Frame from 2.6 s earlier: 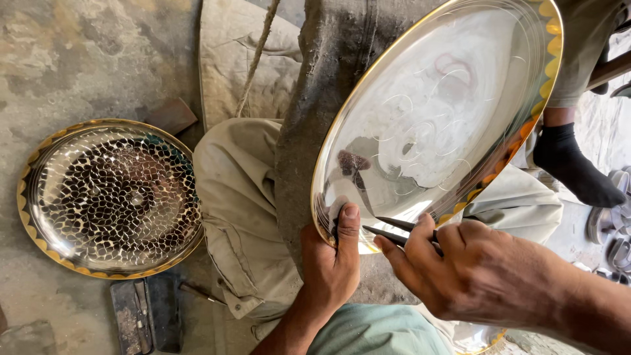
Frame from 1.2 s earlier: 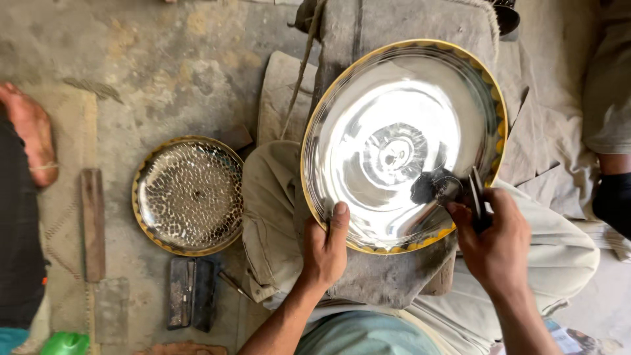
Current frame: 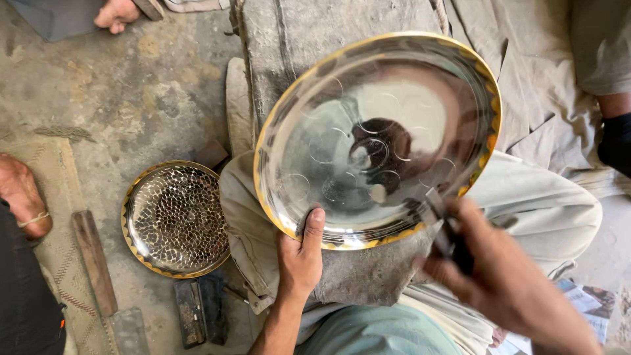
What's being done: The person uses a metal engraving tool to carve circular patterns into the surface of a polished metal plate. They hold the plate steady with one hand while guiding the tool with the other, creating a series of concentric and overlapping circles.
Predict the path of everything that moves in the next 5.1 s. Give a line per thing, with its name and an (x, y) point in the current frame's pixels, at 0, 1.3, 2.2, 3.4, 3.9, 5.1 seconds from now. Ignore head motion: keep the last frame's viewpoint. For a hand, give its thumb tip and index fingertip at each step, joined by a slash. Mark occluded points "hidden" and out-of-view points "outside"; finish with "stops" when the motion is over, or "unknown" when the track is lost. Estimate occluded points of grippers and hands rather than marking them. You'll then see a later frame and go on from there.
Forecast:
polished metal plate with gold rim: (375, 143) (417, 148) (400, 140) (429, 130) (430, 130) (378, 145)
metal divider engraving tool: (449, 235) (404, 267) (400, 243) (434, 233) (422, 233) (439, 218)
left hand: (318, 212)/(324, 214) (332, 231)/(333, 220) (337, 224)/(342, 219) (363, 219)/(375, 223) (364, 218)/(378, 229) (331, 222)/(338, 218)
right hand: (418, 260)/(436, 215) (405, 290)/(396, 242) (402, 260)/(413, 246) (475, 261)/(489, 250) (455, 245)/(409, 229) (459, 261)/(450, 220)

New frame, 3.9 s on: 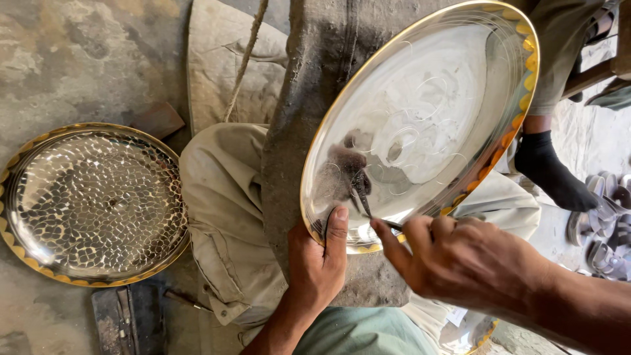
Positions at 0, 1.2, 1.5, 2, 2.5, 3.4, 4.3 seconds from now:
polished metal plate with gold rim: (419, 126) (362, 134) (359, 135) (368, 132) (404, 129) (419, 124) (397, 120)
metal divider engraving tool: (394, 227) (416, 214) (412, 215) (401, 224) (426, 230) (428, 215) (453, 198)
left hand: (343, 211)/(351, 222) (306, 213)/(311, 208) (305, 217)/(308, 213) (311, 217)/(311, 214) (331, 217)/(335, 222) (344, 212)/(348, 214) (339, 201)/(343, 222)
right hand: (424, 239)/(383, 223) (430, 255)/(428, 217) (427, 255)/(422, 216) (407, 261)/(415, 218) (456, 271)/(419, 242) (449, 227)/(425, 215) (461, 225)/(478, 219)

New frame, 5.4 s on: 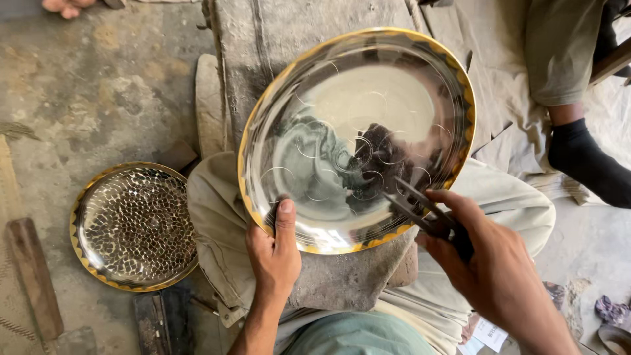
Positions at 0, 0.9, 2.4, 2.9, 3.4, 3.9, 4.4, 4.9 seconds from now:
polished metal plate with gold rim: (357, 141) (366, 143) (411, 134) (408, 135) (397, 137) (400, 138) (398, 140) (413, 148)
metal divider engraving tool: (432, 217) (409, 223) (462, 238) (469, 233) (441, 225) (444, 226) (441, 238) (462, 252)
left hand: (287, 205)/(293, 215) (296, 214)/(299, 215) (331, 217)/(340, 215) (329, 215)/(336, 216) (323, 218)/(329, 220) (324, 221)/(329, 218) (321, 223)/(327, 222) (332, 230)/(337, 235)
right hand: (424, 238)/(439, 191) (431, 263)/(418, 222) (511, 249)/(458, 248) (520, 280)/(482, 232) (489, 274)/(449, 231) (498, 279)/(458, 236) (498, 251)/(444, 247) (460, 296)/(473, 251)

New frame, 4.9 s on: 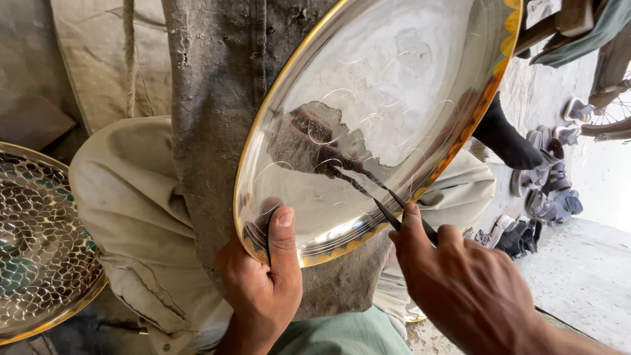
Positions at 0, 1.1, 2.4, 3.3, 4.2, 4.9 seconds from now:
polished metal plate with gold rim: (380, 113) (305, 85) (329, 96) (337, 94) (329, 95) (317, 97)
metal divider engraving tool: (404, 217) (429, 50) (356, 222) (349, 210) (366, 220) (363, 222)
left hand: (286, 214)/(288, 217) (229, 181)/(238, 186) (236, 208)/(230, 195) (245, 208)/(245, 200) (246, 203)/(246, 197) (239, 204)/(245, 210)
right hand: (405, 259)/(412, 215) (428, 63)/(466, 67) (370, 255)/(369, 218) (368, 240)/(355, 205) (374, 244)/(371, 201) (368, 244)/(376, 215)

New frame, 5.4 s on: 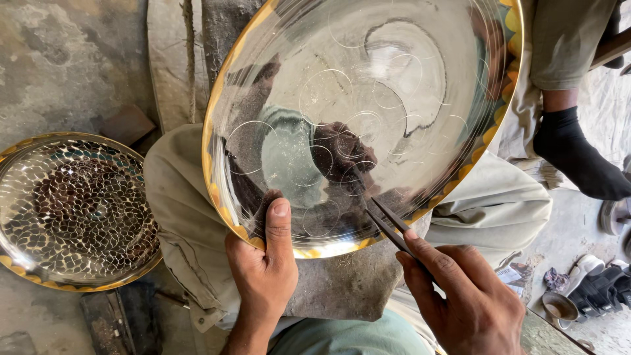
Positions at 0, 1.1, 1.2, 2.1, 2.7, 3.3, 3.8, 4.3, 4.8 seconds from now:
polished metal plate with gold rim: (361, 113) (407, 101) (408, 99) (410, 101) (380, 86) (331, 102) (313, 84) (343, 84) (374, 75)
metal divider engraving tool: (399, 235) (415, 216) (419, 214) (430, 206) (391, 177) (429, 161) (450, 27) (407, 199) (410, 196)
left hand: (283, 206)/(290, 211) (311, 204)/(314, 204) (315, 201)/(320, 205) (326, 190)/(333, 195) (306, 172)/(314, 173) (246, 155)/(250, 147) (216, 110)/(219, 117) (249, 143)/(257, 141) (273, 154)/(278, 150)
right hand: (403, 261)/(412, 232) (466, 253)/(447, 232) (467, 238)/(469, 229) (450, 246)/(440, 191) (401, 179)/(433, 191) (395, 168)/(429, 172) (423, 39)/(461, 25) (405, 221)/(405, 171) (423, 224)/(421, 191)

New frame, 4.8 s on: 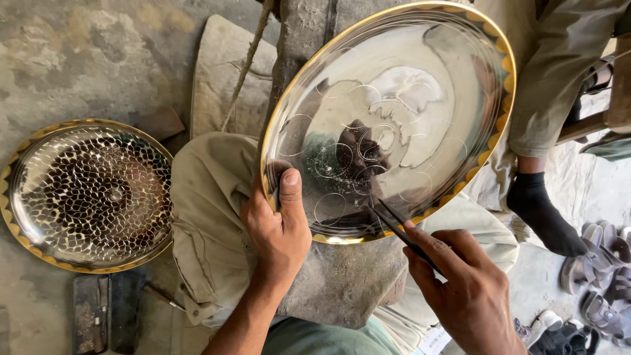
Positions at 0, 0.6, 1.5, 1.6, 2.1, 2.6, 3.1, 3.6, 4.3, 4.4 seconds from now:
polished metal plate with gold rim: (386, 123) (390, 127) (407, 122) (412, 122) (416, 123) (424, 122) (418, 121) (374, 123) (369, 131) (372, 130)
metal divider engraving tool: (400, 229) (399, 230) (409, 237) (415, 234) (413, 230) (430, 217) (442, 227) (455, 182) (398, 233) (384, 246)
left hand: (293, 173)/(295, 171) (295, 178)/(295, 177) (306, 180)/(307, 179) (309, 183)/(312, 184) (318, 182)/(322, 178) (330, 176)/(332, 165) (327, 169)/(330, 164) (288, 170)/(288, 168) (271, 156)/(270, 152) (272, 158)/(272, 154)
right hand: (409, 255)/(410, 225) (403, 260)/(403, 221) (447, 273)/(412, 253) (449, 275)/(433, 252) (435, 252)/(402, 234) (463, 232)/(418, 203) (419, 211)/(450, 240) (418, 188)/(452, 187) (390, 244)/(392, 225) (380, 258)/(380, 240)

